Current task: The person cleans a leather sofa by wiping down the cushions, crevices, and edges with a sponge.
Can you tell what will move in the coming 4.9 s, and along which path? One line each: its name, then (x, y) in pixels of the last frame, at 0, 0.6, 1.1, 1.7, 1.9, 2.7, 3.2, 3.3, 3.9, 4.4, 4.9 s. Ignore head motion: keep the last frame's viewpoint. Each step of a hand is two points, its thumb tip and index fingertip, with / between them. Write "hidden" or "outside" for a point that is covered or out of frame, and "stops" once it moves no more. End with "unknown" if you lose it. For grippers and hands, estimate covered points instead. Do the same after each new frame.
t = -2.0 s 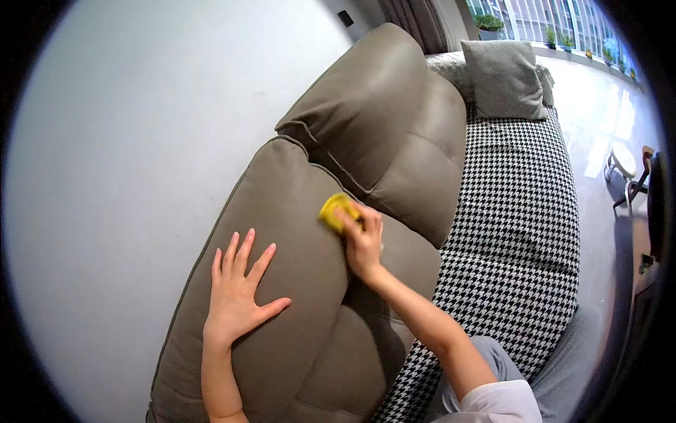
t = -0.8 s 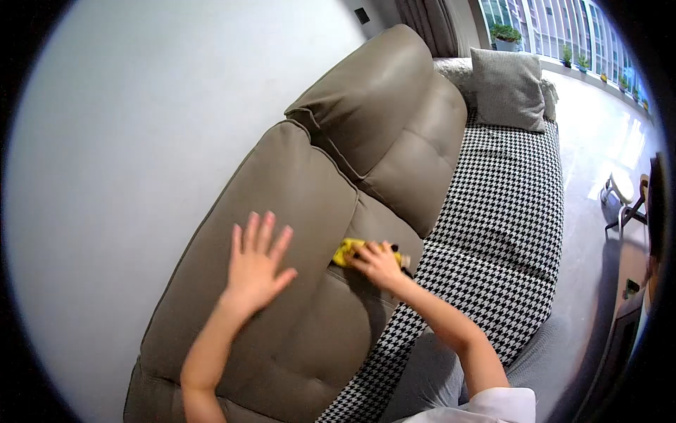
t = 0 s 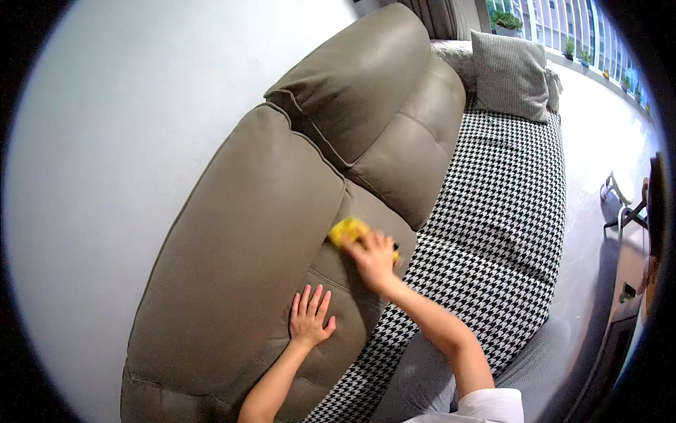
yellow cleaning sponge: (354, 236) (358, 243) (382, 228) (371, 287) (374, 288) (329, 269) (394, 307) (405, 305) (385, 282) (373, 232) (353, 212)
right hand: (358, 252)/(346, 238) (364, 259)/(351, 247) (386, 247)/(377, 231) (381, 304)/(367, 299) (384, 304)/(370, 300) (332, 288)/(321, 283) (402, 318)/(394, 316) (414, 316)/(406, 313) (400, 296)/(385, 289) (385, 245)/(370, 235) (363, 226)/(352, 215)

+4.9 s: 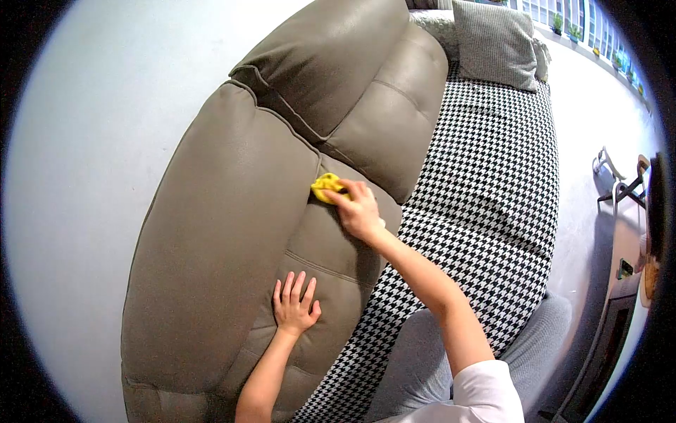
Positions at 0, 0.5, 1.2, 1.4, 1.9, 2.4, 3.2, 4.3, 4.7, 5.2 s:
yellow cleaning sponge: (330, 188) (374, 248) (362, 232) (369, 280) (204, 237) (152, 303) (129, 244) (183, 350) (230, 224) (251, 286)
left hand: (315, 301)/(313, 279) (315, 301)/(312, 279) (315, 300)/(314, 279) (314, 300)/(313, 279) (261, 334)/(247, 318) (160, 353)/(135, 341) (160, 354)/(136, 342) (164, 375)/(148, 342) (188, 367)/(168, 341) (188, 356)/(168, 335)
right hand: (341, 203)/(328, 191) (384, 264)/(369, 253) (377, 247)/(360, 237) (385, 287)/(362, 291) (243, 233)/(195, 227) (170, 303)/(151, 306) (137, 256)/(133, 254) (201, 366)/(181, 362) (247, 249)/(224, 230) (259, 299)/(251, 296)

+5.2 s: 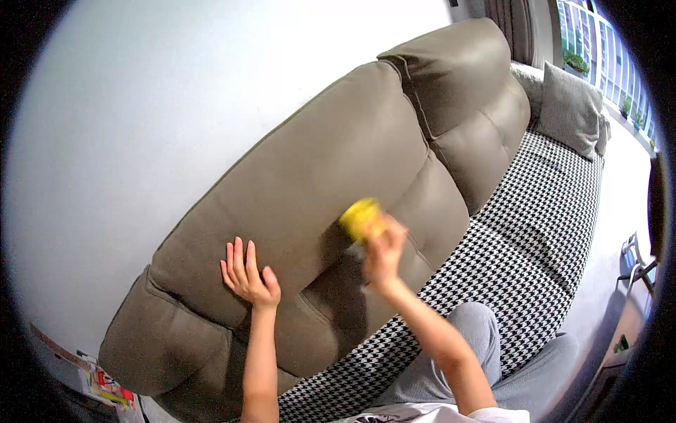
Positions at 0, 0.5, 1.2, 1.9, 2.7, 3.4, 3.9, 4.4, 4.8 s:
yellow cleaning sponge: (363, 220) (310, 283) (332, 287) (376, 251) (405, 218) (342, 323) (404, 213) (370, 253) (363, 284)
left hand: (265, 268)/(250, 242) (268, 263)/(248, 240) (282, 276)/(269, 254) (335, 300)/(336, 284) (343, 305)/(345, 299) (309, 339)/(307, 328) (336, 300)/(335, 280) (341, 304)/(338, 280) (353, 279)/(356, 255)
right hand: (361, 237)/(364, 227) (323, 292)/(311, 287) (335, 303)/(327, 296) (352, 257)/(356, 249) (393, 225)/(391, 214) (318, 347)/(311, 340) (411, 226)/(411, 208) (376, 272)/(371, 259) (363, 310)/(354, 292)

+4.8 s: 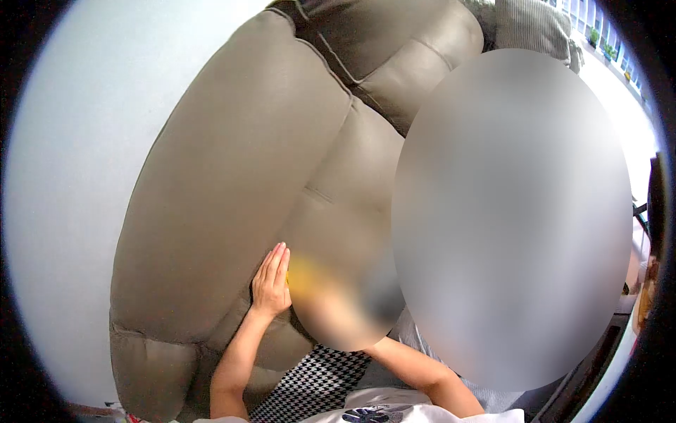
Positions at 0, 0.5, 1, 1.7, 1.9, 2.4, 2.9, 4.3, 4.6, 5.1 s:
yellow cleaning sponge: (302, 277) (326, 252) (381, 191) (357, 230) (319, 282) (402, 250) (348, 314) (273, 274) (237, 327) (235, 347)
left hand: (287, 275)/(282, 249) (307, 270)/(307, 246) (305, 270)/(309, 247) (307, 269)/(307, 244) (302, 267)/(308, 245) (260, 326)/(259, 308) (259, 323)/(258, 303) (244, 345)/(237, 329) (228, 355)/(221, 343) (225, 366)/(204, 355)
right hand: (309, 305)/(293, 289) (334, 278)/(330, 258) (377, 225)/(379, 204) (357, 250)/(360, 234) (326, 294)/(321, 283) (396, 264)/(408, 249) (346, 315)/(353, 301) (283, 291)/(270, 276) (242, 342)/(230, 331) (233, 359)/(225, 350)

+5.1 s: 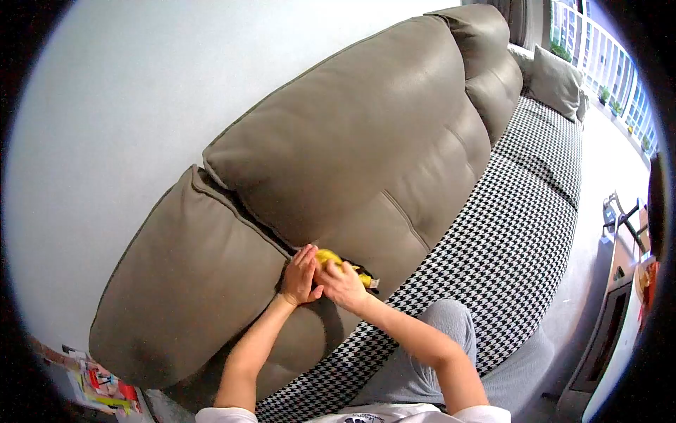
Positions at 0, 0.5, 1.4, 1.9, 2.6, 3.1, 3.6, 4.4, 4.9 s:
yellow cleaning sponge: (337, 264) (348, 242) (424, 246) (411, 233) (415, 237) (383, 213) (389, 203) (407, 271) (395, 269)
left hand: (324, 284)/(315, 256) (329, 281)/(329, 255) (356, 256)/(366, 234) (355, 257)/(364, 235) (357, 255)/(364, 233) (350, 251)/(357, 228) (323, 258)/(337, 240) (337, 274)/(347, 248) (337, 273)/(346, 247)
right hand: (328, 282)/(319, 270) (349, 270)/(341, 258) (433, 261)/(422, 245) (422, 254)/(410, 235) (425, 258)/(411, 237) (388, 240)/(376, 216) (395, 228)/(387, 205) (406, 286)/(398, 282) (406, 286)/(403, 285)

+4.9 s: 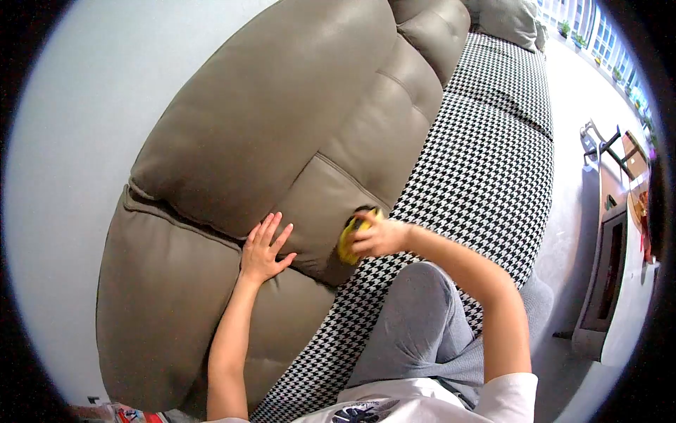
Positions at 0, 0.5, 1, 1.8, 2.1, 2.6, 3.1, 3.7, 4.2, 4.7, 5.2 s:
yellow cleaning sponge: (354, 237) (338, 264) (385, 220) (321, 174) (352, 163) (398, 204) (372, 195) (381, 200) (388, 202) (348, 151) (340, 163)
left hand: (293, 254)/(292, 225) (291, 254)/(291, 224) (290, 254)/(291, 226) (291, 255)/(292, 226) (293, 254)/(294, 226) (332, 200)/(340, 175) (331, 200)/(338, 175) (333, 198)/(336, 174) (333, 197)/(337, 173) (332, 199)/(337, 175) (331, 202)/(333, 179)
right hand: (370, 253)/(367, 252) (344, 286)/(340, 283) (398, 238)/(397, 236) (323, 194)/(306, 177) (362, 187)/(347, 168) (405, 219)/(400, 211) (383, 213)/(368, 199) (388, 217)/(378, 202) (395, 221)/(387, 204) (356, 173)/(340, 160) (352, 191)/(338, 165)

